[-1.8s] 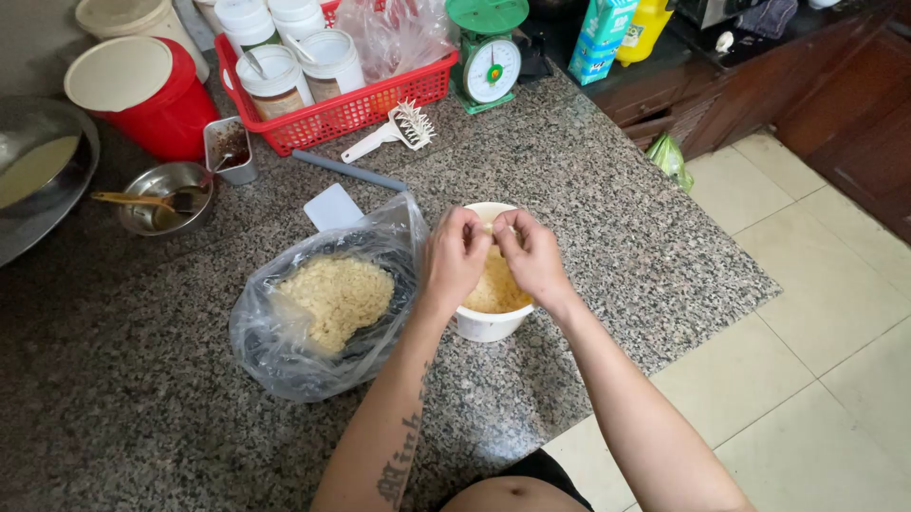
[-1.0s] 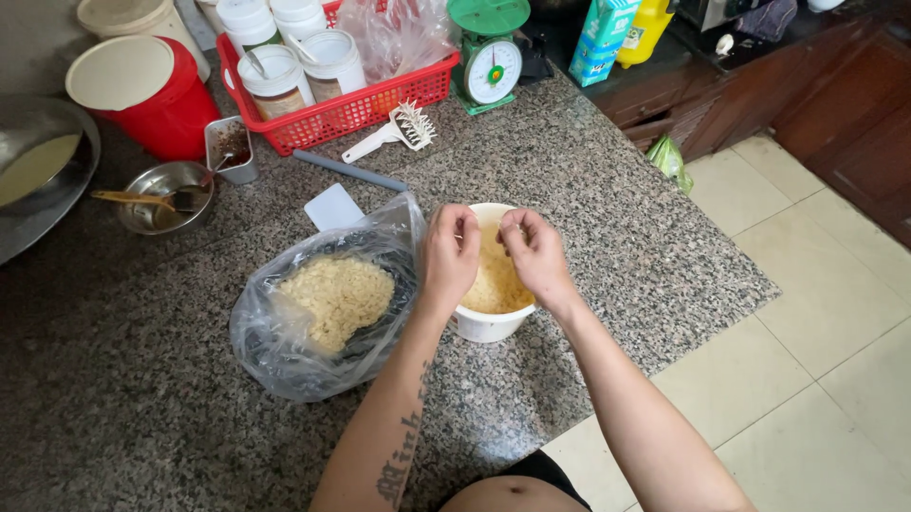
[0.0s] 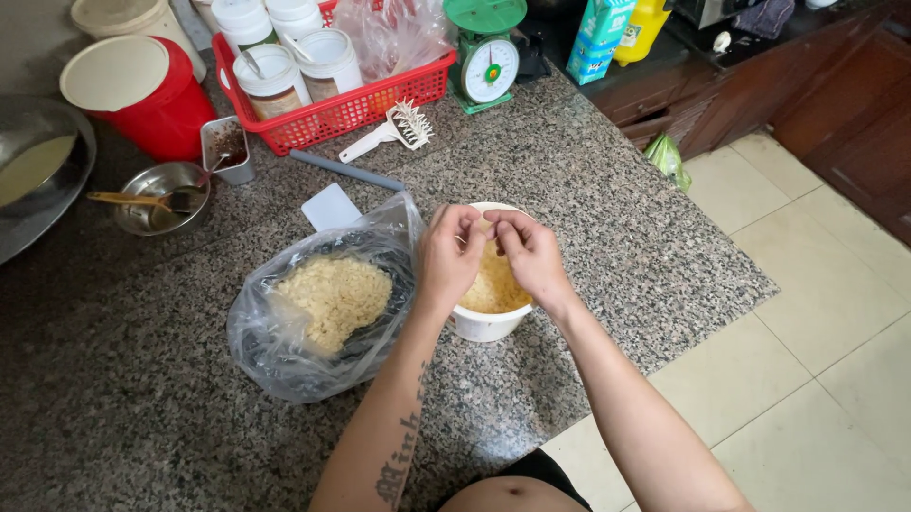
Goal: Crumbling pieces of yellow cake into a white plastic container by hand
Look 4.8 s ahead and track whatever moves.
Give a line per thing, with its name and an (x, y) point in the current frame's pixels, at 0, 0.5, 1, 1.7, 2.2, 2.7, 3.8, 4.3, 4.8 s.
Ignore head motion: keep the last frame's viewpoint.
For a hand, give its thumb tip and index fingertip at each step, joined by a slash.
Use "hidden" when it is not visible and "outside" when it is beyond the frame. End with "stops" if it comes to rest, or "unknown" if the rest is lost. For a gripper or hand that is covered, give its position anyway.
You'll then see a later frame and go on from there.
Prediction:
right hand: (501, 223)/(485, 217) (497, 234)/(488, 196) (498, 224)/(485, 223) (488, 226)/(486, 225) (508, 219)/(501, 225) (493, 229)/(488, 232) (506, 225)/(493, 210) (503, 231)/(492, 202) (503, 235)/(487, 210)

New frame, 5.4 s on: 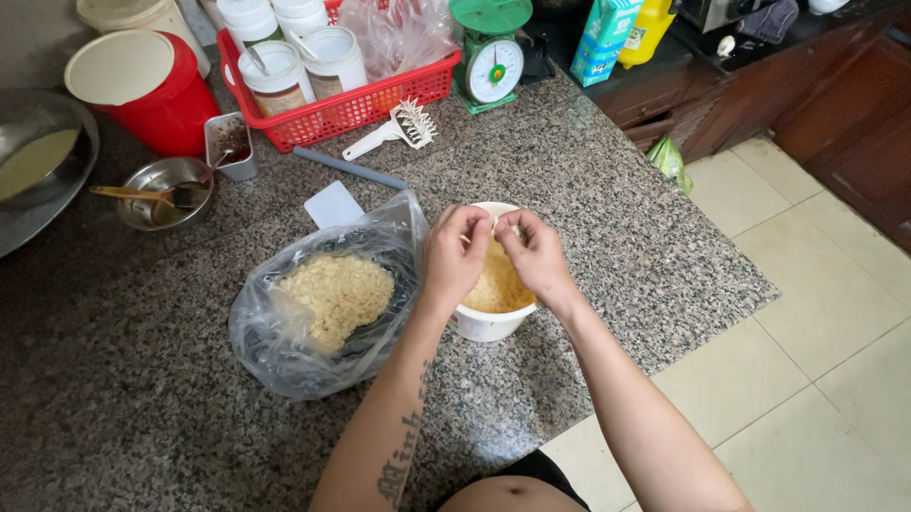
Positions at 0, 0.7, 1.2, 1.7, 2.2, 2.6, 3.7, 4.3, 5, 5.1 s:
pale yellow cake pieces: (494, 223) (507, 222) (491, 226) (496, 226) (495, 223) (503, 222) (500, 225) (489, 225) (513, 217) (516, 220)
left hand: (485, 223)/(486, 221) (466, 215)/(469, 222) (483, 226)/(480, 229) (489, 226)/(485, 227) (488, 225)/(486, 222) (476, 217)/(480, 223) (489, 226)/(487, 223) (481, 224)/(485, 221) (473, 216)/(475, 218) (472, 215)/(476, 216)
right hand: (499, 227)/(494, 228) (515, 215)/(509, 219) (497, 223)/(496, 227) (501, 223)/(497, 226) (506, 222)/(499, 225) (512, 215)/(504, 222) (516, 224)/(500, 201) (500, 224)/(491, 226) (525, 211)/(517, 216) (515, 221)/(518, 215)

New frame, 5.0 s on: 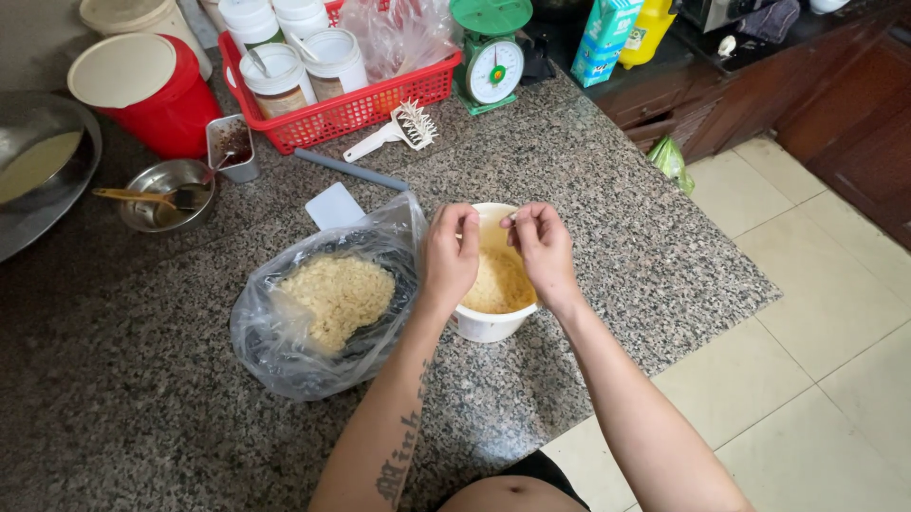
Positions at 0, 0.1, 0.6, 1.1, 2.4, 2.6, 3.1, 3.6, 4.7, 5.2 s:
pale yellow cake pieces: (512, 218) (515, 221) (493, 223) (489, 222) (496, 225) (495, 222) (492, 224) (492, 225) (466, 237) (499, 227)
left hand: (472, 217)/(475, 218) (472, 216)/(476, 217) (487, 225)/(486, 227) (480, 222)/(482, 225) (467, 215)/(475, 224) (491, 228)/(490, 223) (484, 222)/(488, 223) (488, 230)/(485, 232) (478, 220)/(479, 222) (494, 234)/(495, 228)
right hand: (525, 212)/(517, 217) (515, 221)/(518, 215) (497, 224)/(494, 227) (489, 228)/(490, 225) (503, 221)/(492, 219) (498, 220)/(487, 223) (492, 226)/(490, 225) (496, 225)/(495, 226) (516, 216)/(505, 224) (503, 230)/(499, 206)

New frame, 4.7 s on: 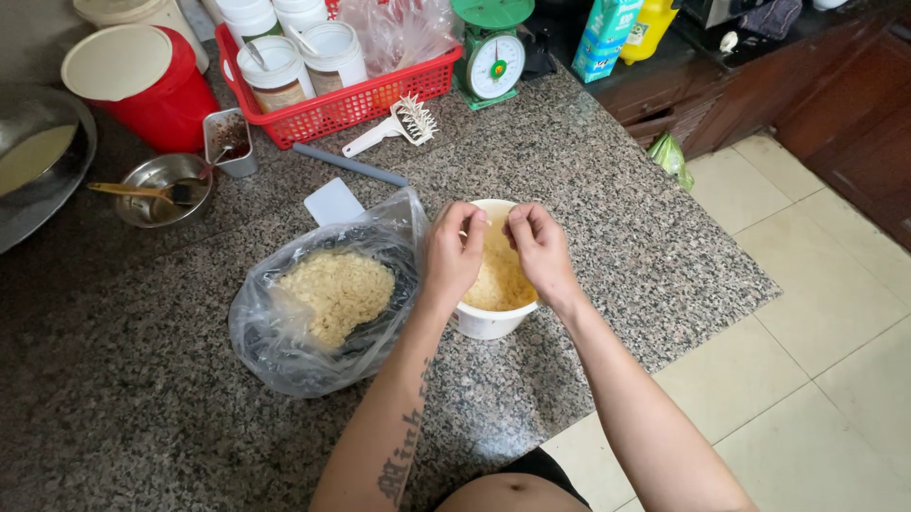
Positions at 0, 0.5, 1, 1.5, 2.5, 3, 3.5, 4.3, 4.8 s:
pale yellow cake pieces: (467, 233) (501, 224) (493, 219) (496, 217) (517, 218) (513, 217) (515, 224) (521, 227) (514, 232)
left hand: (479, 216)/(480, 219) (496, 230)/(496, 225) (484, 219)/(488, 219) (483, 222)/(484, 222) (460, 209)/(464, 213) (470, 215)/(472, 220) (482, 226)/(483, 209) (495, 231)/(495, 213) (508, 237)/(508, 236)
right hand: (517, 213)/(507, 220) (504, 226)/(500, 202) (499, 225)/(494, 223) (505, 216)/(505, 207) (526, 207)/(517, 211) (520, 214)/(513, 217) (511, 227)/(509, 205) (537, 206)/(521, 195) (523, 209)/(501, 203)

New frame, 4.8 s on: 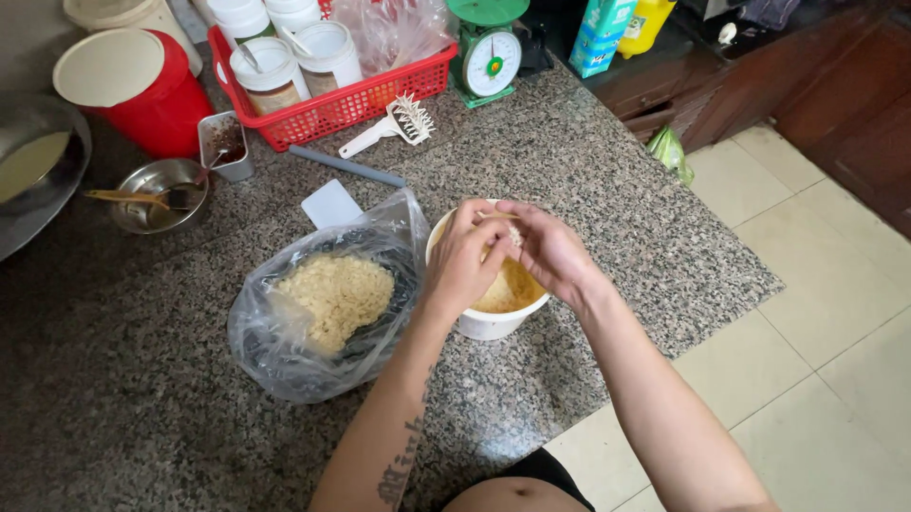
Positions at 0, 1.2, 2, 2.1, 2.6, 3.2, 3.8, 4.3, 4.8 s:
pale yellow cake pieces: (512, 235) (492, 221) (491, 227) (492, 227) (504, 223) (501, 230) (492, 225) stops
left hand: (506, 240)/(506, 239) (482, 222)/(484, 225) (488, 227)/(488, 229) (488, 229)/(485, 231) (462, 214)/(468, 222) (494, 233)/(497, 230) (483, 225)/(487, 225) stops
right hand: (521, 210)/(498, 204) (503, 222)/(495, 220) (496, 227)/(493, 227) (495, 231)/(491, 230) (517, 215)/(506, 221) (507, 232)/(499, 204) (498, 226)/(492, 226) stops

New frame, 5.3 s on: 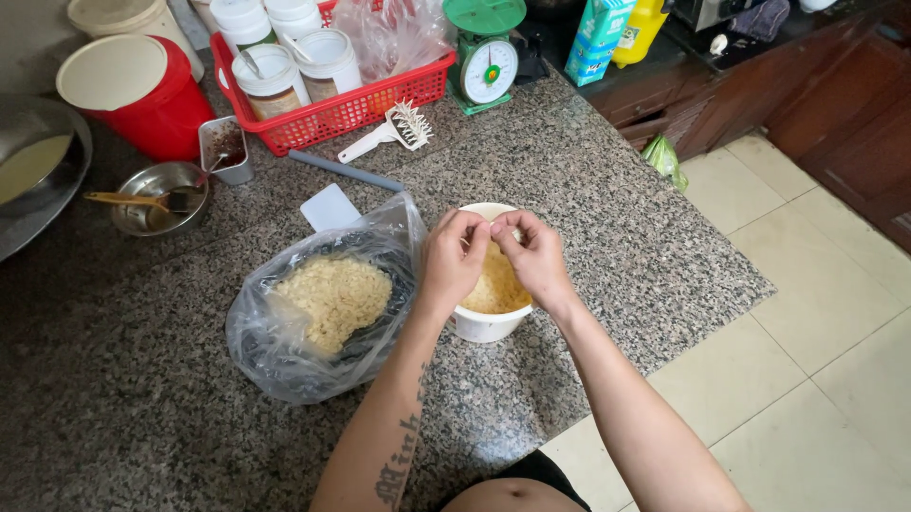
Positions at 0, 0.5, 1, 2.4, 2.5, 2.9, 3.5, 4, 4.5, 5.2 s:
right hand: (495, 224)/(493, 221) (501, 221)/(496, 223) (501, 224)/(495, 224) (509, 226)/(503, 207) (513, 222)/(506, 203) (513, 224)/(501, 206) (513, 220)/(498, 212) (493, 224)/(491, 228) (506, 219)/(499, 221) (501, 227)/(498, 228)

